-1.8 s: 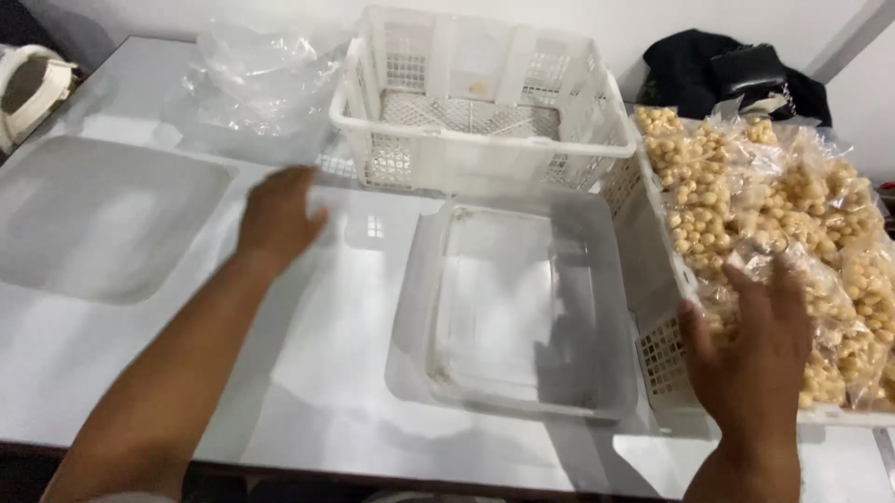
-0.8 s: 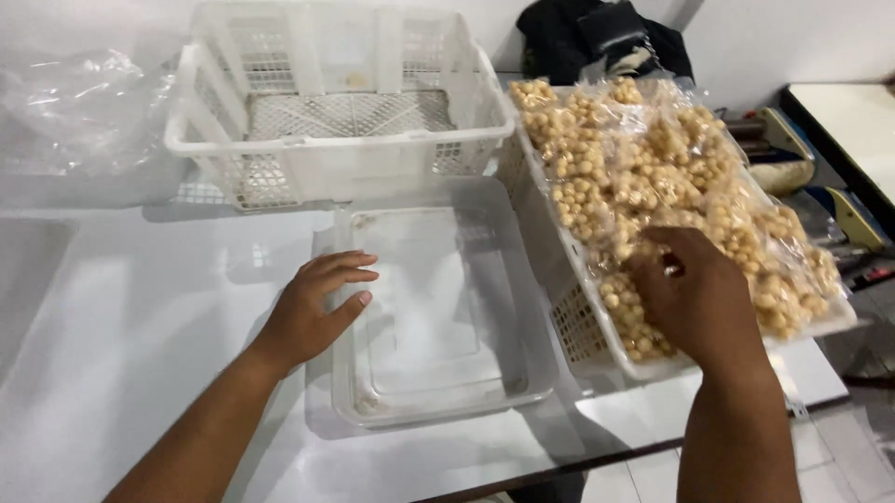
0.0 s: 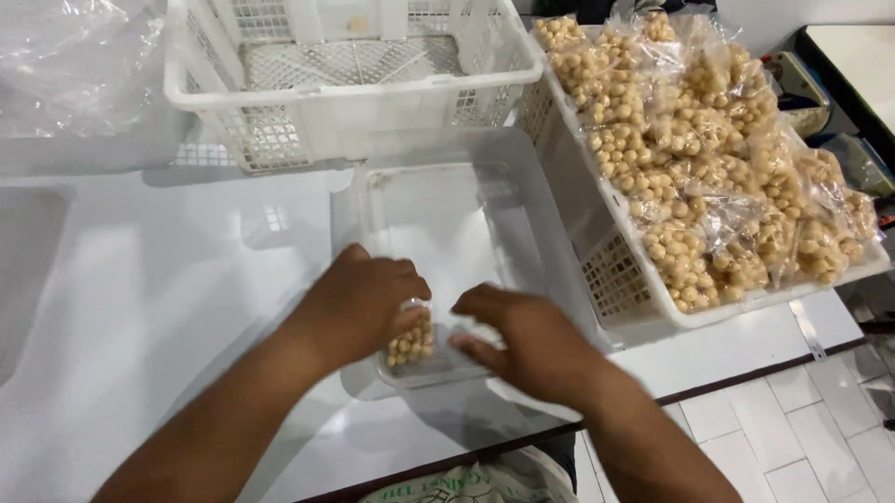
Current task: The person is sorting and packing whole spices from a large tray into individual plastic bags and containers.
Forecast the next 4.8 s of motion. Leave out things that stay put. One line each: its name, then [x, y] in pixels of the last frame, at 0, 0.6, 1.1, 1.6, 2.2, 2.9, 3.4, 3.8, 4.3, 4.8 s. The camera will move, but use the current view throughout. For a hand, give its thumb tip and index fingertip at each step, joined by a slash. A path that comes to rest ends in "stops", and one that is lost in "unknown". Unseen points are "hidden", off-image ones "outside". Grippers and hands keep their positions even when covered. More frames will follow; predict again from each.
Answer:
small packet of round beige nuts: [410, 340] [416, 360] stops
small packet of round beige nuts: hidden hidden [633, 209] [460, 350] stops
small packet of round beige nuts: hidden hidden hidden [682, 278] [684, 270] [506, 347] stops
small packet of round beige nuts: hidden hidden hidden hidden hidden hidden [723, 233] [528, 332] [548, 333] [546, 336]
left hand: [421, 309]/[423, 301] [426, 343]/[426, 330] [432, 294]/[435, 273] [441, 312]/[451, 289] [449, 345]/[459, 327] [497, 391]/[506, 351] [478, 383]/[497, 331] [477, 342]/[487, 296] [532, 412]/[551, 354] [477, 398]/[512, 332]
right hand: [463, 340]/[449, 313] [642, 220]/[655, 165] [660, 210]/[658, 201] [472, 309]/[467, 275] [676, 288]/[679, 241] [554, 322]/[531, 291] [752, 263]/[752, 248] [521, 326]/[554, 326] [660, 236]/[666, 234] [656, 228]/[663, 177]

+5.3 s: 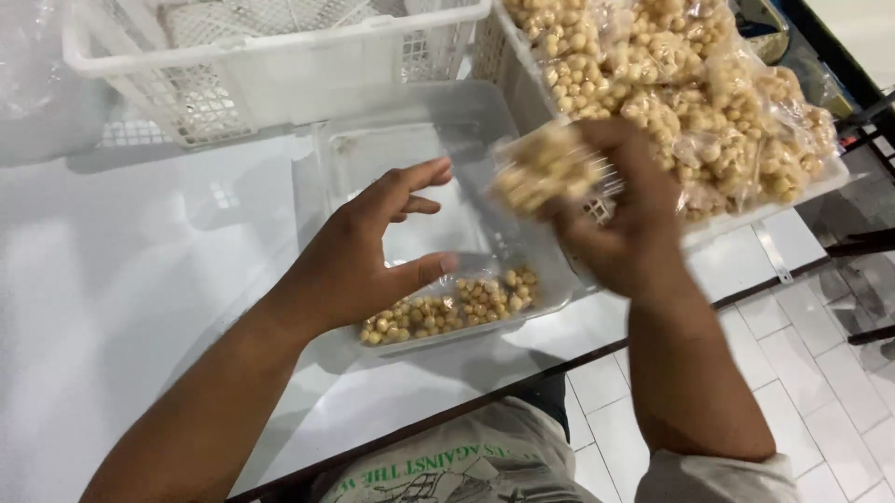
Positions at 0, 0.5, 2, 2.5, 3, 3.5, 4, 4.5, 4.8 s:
small packet of round beige nuts: [529, 184] [380, 273] [379, 271] stops
small packet of round beige nuts: [545, 173] [415, 222] [418, 258] stops
small packet of round beige nuts: [559, 154] [426, 189] [482, 250] [487, 254] [463, 246] stops
small packet of round beige nuts: hidden hidden [649, 113] [535, 216] [503, 252] stops
left hand: [453, 266]/[444, 166] [376, 266]/[372, 250] [354, 265]/[363, 252] [443, 282]/[476, 267] [373, 268]/[390, 239] [421, 264]/[440, 214] [330, 239]/[381, 231] [370, 266]/[379, 237] [383, 238]/[390, 215]
right hand: [547, 187]/[563, 152] [426, 222]/[415, 181] [642, 138]/[654, 91] [569, 227]/[545, 206] [528, 282]/[530, 274] [517, 265]/[510, 255] [606, 150]/[554, 50] [586, 127]/[596, 49] [630, 66]/[659, 14]

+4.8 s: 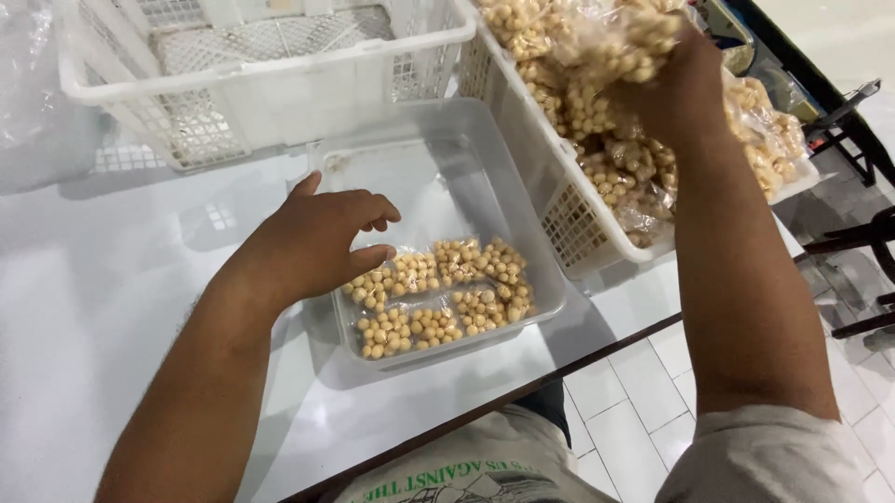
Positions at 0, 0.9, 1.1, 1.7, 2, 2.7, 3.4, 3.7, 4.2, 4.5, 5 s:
small packet of round beige nuts: [601, 56] [360, 186] [367, 205] [365, 241] hidden hidden hidden hidden hidden [371, 251] [371, 251]
small packet of round beige nuts: [590, 101] [416, 215] [423, 203] [421, 196] [415, 196] [404, 214] hidden hidden hidden [405, 226] [405, 226]
small packet of round beige nuts: [629, 59] [446, 157] [451, 147] [450, 151] [446, 151] [441, 178] [453, 212] [453, 215] stops
small packet of round beige nuts: [647, 34] [458, 127] [464, 120] [462, 128] [459, 129] [449, 151] [492, 183] [508, 200] [541, 237] [506, 209] [489, 212]
small packet of round beige nuts: hidden hidden hidden hidden hidden hidden hidden [485, 206] [487, 207] [478, 193] [464, 171]
left hand: [385, 251]/[391, 229] [379, 204]/[385, 169] [375, 216]/[378, 174] [359, 219]/[338, 210] [411, 205]/[401, 154] [423, 216]/[412, 162] [437, 251]/[441, 231] [485, 238]/[491, 179] [465, 202]/[481, 193] [441, 200]/[446, 158] [382, 208]/[386, 173]
right hand: [612, 80]/[636, 33] [423, 188]/[424, 149] [437, 182]/[436, 140] [435, 173]/[438, 149] [432, 174]/[437, 151] [434, 198]/[431, 163] [518, 209]/[522, 185] [512, 221]/[512, 194] [550, 239]/[540, 197] [535, 184]/[531, 150] [461, 134]/[449, 146]

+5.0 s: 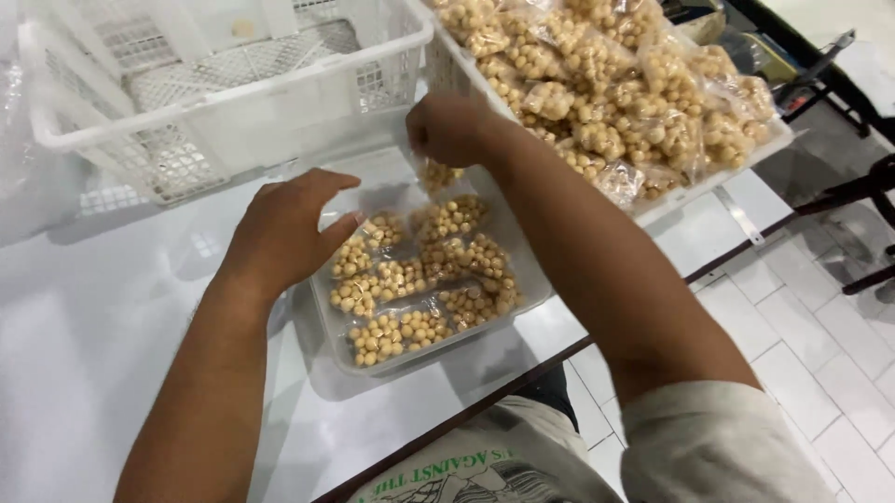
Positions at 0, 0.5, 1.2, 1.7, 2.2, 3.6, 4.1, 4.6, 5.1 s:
small packet of round beige nuts: hidden hidden [557, 112] [410, 208] [414, 192] stops
small packet of round beige nuts: hidden hidden hidden [551, 102] [544, 105] [368, 217] [373, 209] stops
small packet of round beige nuts: hidden hidden hidden hidden hidden hidden [632, 49] [369, 156] [331, 191]
small packet of round beige nuts: hidden hidden hidden hidden hidden hidden [641, 24] [370, 114] [403, 100]
left hand: [355, 219]/[357, 184] [365, 261]/[364, 246] [360, 234]/[364, 207] [366, 232]/[365, 206] [353, 240]/[351, 253] [372, 228]/[379, 197] [323, 184]/[340, 155] [347, 155]/[372, 146] [342, 200]/[319, 182]
right hand: [431, 138]/[421, 151] [504, 196]/[481, 170] [579, 121]/[588, 83] [428, 199]/[431, 204] [549, 102]/[549, 98] [601, 138]/[631, 87] [633, 44]/[651, 34] [359, 112]/[355, 101] [413, 87]/[408, 87]

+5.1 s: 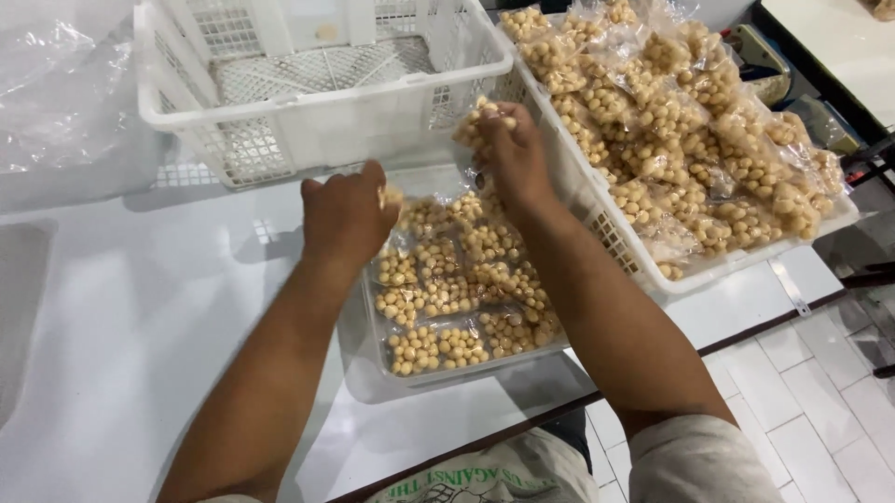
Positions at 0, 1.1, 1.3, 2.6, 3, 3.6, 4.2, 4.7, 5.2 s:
small packet of round beige nuts: [389, 200] [378, 235] stops
small packet of round beige nuts: [480, 126] hidden hidden hidden hidden [375, 194] stops
small packet of round beige nuts: hidden hidden hidden hidden [660, 162] [640, 212] [595, 107] [456, 185] [434, 183]
small packet of round beige nuts: hidden hidden hidden hidden hidden hidden [641, 113] [493, 154] [458, 184]
left hand: [398, 210]/[379, 189] [368, 180]/[375, 170] [371, 174]/[379, 181] [406, 189]/[424, 181] [473, 187]/[485, 172] [568, 145]/[566, 142] [605, 146]/[583, 82] [448, 184]/[435, 167] [430, 181]/[435, 153]
right hand: [489, 114]/[482, 113] [422, 119]/[430, 134] [401, 82]/[423, 111] [622, 248]/[609, 209] [672, 191]/[671, 156] [656, 239]/[647, 185] [625, 129]/[616, 105] [510, 170]/[498, 131] [499, 211]/[506, 190]

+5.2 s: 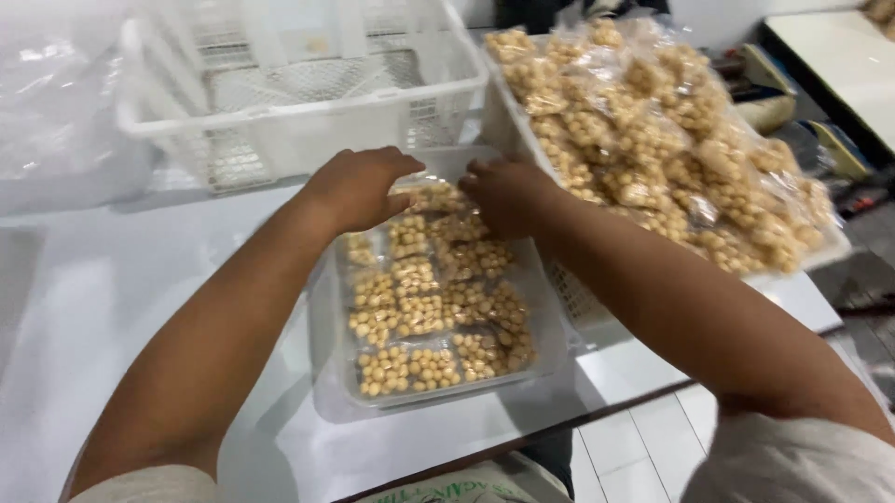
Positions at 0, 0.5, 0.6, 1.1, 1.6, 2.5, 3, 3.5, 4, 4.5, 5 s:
small packet of round beige nuts: hidden hidden hidden hidden hidden hidden hidden hidden [431, 307] [417, 290] [442, 267]
long clear plastic bag: hidden [32, 106] [32, 106] outside outside [370, 362] [324, 339] [290, 336] [226, 273] [245, 242] [301, 268]
left hand: [408, 196]/[416, 167] [9, 92]/outside [5, 100]/outside outside outside [209, 342]/[255, 310] [143, 329]/[214, 295] [90, 324]/[153, 297] [85, 317]/[131, 288] [115, 265]/[156, 244] [150, 279]/[195, 267]
right hand: [485, 226]/[493, 205] [474, 217]/[460, 198] [476, 219]/[460, 201] [481, 227]/[459, 206] [402, 250]/[362, 213] [351, 427]/[299, 388] [260, 408]/[211, 395] [312, 400]/[252, 390] [425, 337]/[411, 316] [423, 302]/[411, 286] [459, 255]/[463, 234]

